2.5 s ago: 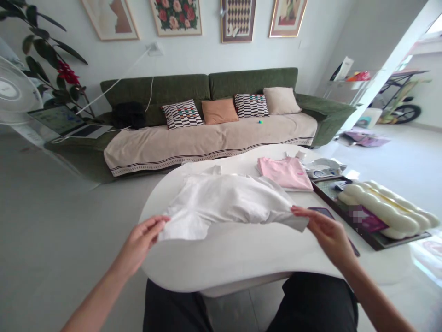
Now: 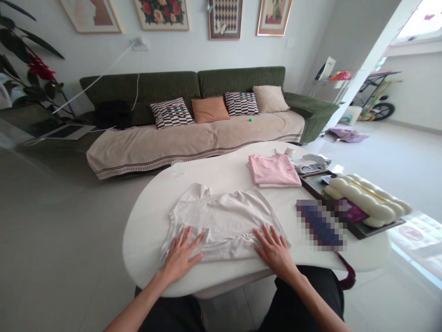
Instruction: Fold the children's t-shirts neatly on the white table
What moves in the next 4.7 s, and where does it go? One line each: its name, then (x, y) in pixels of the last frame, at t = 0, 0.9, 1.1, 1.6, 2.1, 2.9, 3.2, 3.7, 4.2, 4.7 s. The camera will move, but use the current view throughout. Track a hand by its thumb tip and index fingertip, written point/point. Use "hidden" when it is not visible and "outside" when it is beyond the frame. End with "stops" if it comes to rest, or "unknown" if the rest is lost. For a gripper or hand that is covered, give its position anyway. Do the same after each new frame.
light grey t-shirt with blue lettering: (224, 224) (227, 230) (225, 230) (226, 235) (228, 234) (237, 228) (233, 234) (227, 230) (224, 211) (226, 236)
left hand: (199, 255)/(201, 236) (194, 191)/(192, 191) (189, 196)/(191, 194) (181, 233)/(185, 232) (202, 221)/(201, 210) (217, 192)/(214, 183) (227, 199)/(223, 190) (225, 205)/(221, 194) (225, 238)/(222, 213) (204, 299)/(223, 289)
right hand: (259, 248)/(256, 232) (255, 191)/(254, 190) (256, 190)/(259, 190) (264, 209)/(265, 211) (240, 212)/(238, 204) (271, 251)/(272, 232) (268, 287)/(264, 262) (241, 243)/(240, 224) (244, 249)/(243, 222) (266, 285)/(246, 275)

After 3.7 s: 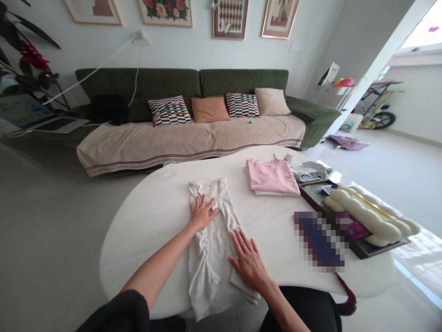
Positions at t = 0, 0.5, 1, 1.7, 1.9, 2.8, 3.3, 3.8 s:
light grey t-shirt with blue lettering: (217, 242) (215, 222) (214, 251) (215, 217) (215, 214) (218, 198) (220, 223) (224, 235)
left hand: (217, 212)/(214, 200) (213, 253)/(212, 223) (183, 327)/(206, 315) (196, 198)/(196, 201) (191, 194)/(192, 195) (191, 212)/(199, 206) (203, 225)/(206, 212) (205, 251)/(207, 238)
right hand: (231, 258)/(232, 236) (234, 266)/(235, 234) (255, 313)/(234, 300) (223, 193)/(224, 194) (226, 187)/(226, 186) (248, 199)/(244, 192) (209, 243)/(209, 226) (232, 264)/(218, 252)

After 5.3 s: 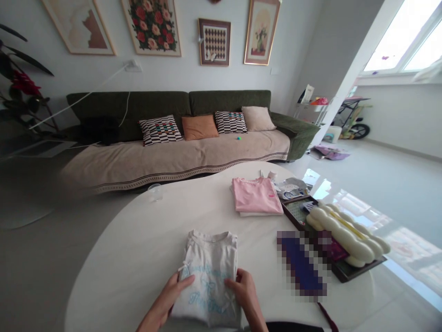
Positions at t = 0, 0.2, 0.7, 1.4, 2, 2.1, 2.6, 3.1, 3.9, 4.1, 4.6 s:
light grey t-shirt with blue lettering: (209, 277) (214, 277) (243, 254) (255, 193) (231, 216) (219, 224) (186, 255) (186, 257) hidden hidden hidden
folded pink t-shirt: (257, 196) (257, 196) (257, 196) (257, 196) (255, 220) (245, 227) (214, 250) (216, 247) outside (95, 323) (144, 292)
white t-shirt with cartoon print: hidden hidden hidden hidden hidden hidden hidden hidden (119, 281) (105, 282) (102, 290)
folded plain white t-shirt: hidden hidden hidden hidden hidden hidden hidden hidden (102, 316) (86, 319) (110, 279)
left hand: (192, 277)/(196, 271) (193, 281)/(197, 263) (221, 254)/(219, 226) (243, 203)/(238, 203) (217, 233)/(214, 230) (204, 246)/(201, 242) (154, 283)/(153, 264) (172, 292)/(176, 270) outside/(60, 327) outside (95, 284)/(114, 256)
right hand: (229, 281)/(229, 277) (235, 274)/(233, 272) (259, 240)/(253, 229) (260, 210)/(259, 200) (239, 241)/(235, 224) (227, 254)/(223, 235) (215, 275)/(219, 253) (203, 271)/(210, 274) (130, 318)/(134, 286) (128, 309)/(127, 286) (137, 268)/(133, 267)

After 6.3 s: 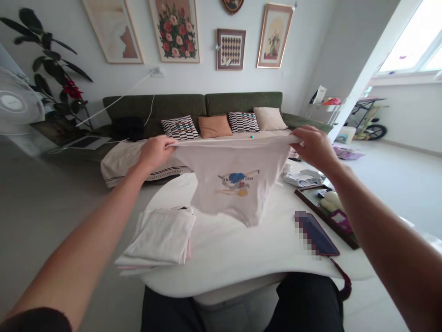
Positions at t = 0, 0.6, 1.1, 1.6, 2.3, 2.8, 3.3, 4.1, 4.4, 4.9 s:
white t-shirt with cartoon print: (233, 177) (243, 228) (245, 235) (246, 225) stops
left hand: (177, 150)/(178, 150) (210, 262)/(215, 263) (235, 225)/(232, 213) (234, 219)/(231, 208) (233, 216)/(232, 205) (204, 192)/(200, 187) (209, 192)/(207, 192) unknown

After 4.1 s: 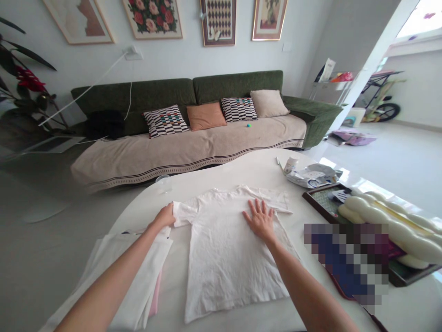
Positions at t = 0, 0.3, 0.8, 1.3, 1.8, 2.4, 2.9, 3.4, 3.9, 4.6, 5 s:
white t-shirt with cartoon print: (235, 251) (235, 251) (235, 251) (245, 262) (249, 263) (258, 259) (263, 257) (259, 259) (240, 266) (236, 258) (226, 262)

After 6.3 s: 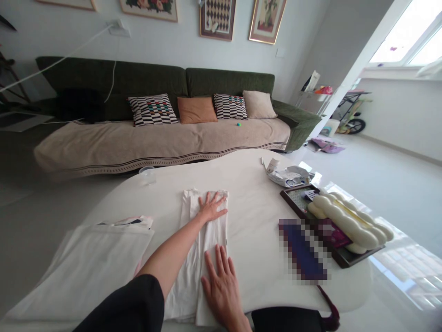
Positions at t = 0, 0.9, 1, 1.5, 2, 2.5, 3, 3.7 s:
white t-shirt with cartoon print: (202, 247) (202, 247) (202, 247) (202, 247) (196, 286) (203, 250) stops
left hand: (227, 212)/(224, 199) outside/(190, 291) outside/(188, 299) outside/(187, 324) outside (182, 230)/(181, 231) (181, 224)/(179, 215) (181, 227)/(186, 217)
right hand: (204, 279)/(207, 254) (204, 280)/(208, 254) (205, 281)/(209, 255) outside/(201, 322) outside (221, 224)/(220, 226) (218, 227)/(217, 215) (219, 226)/(219, 218)

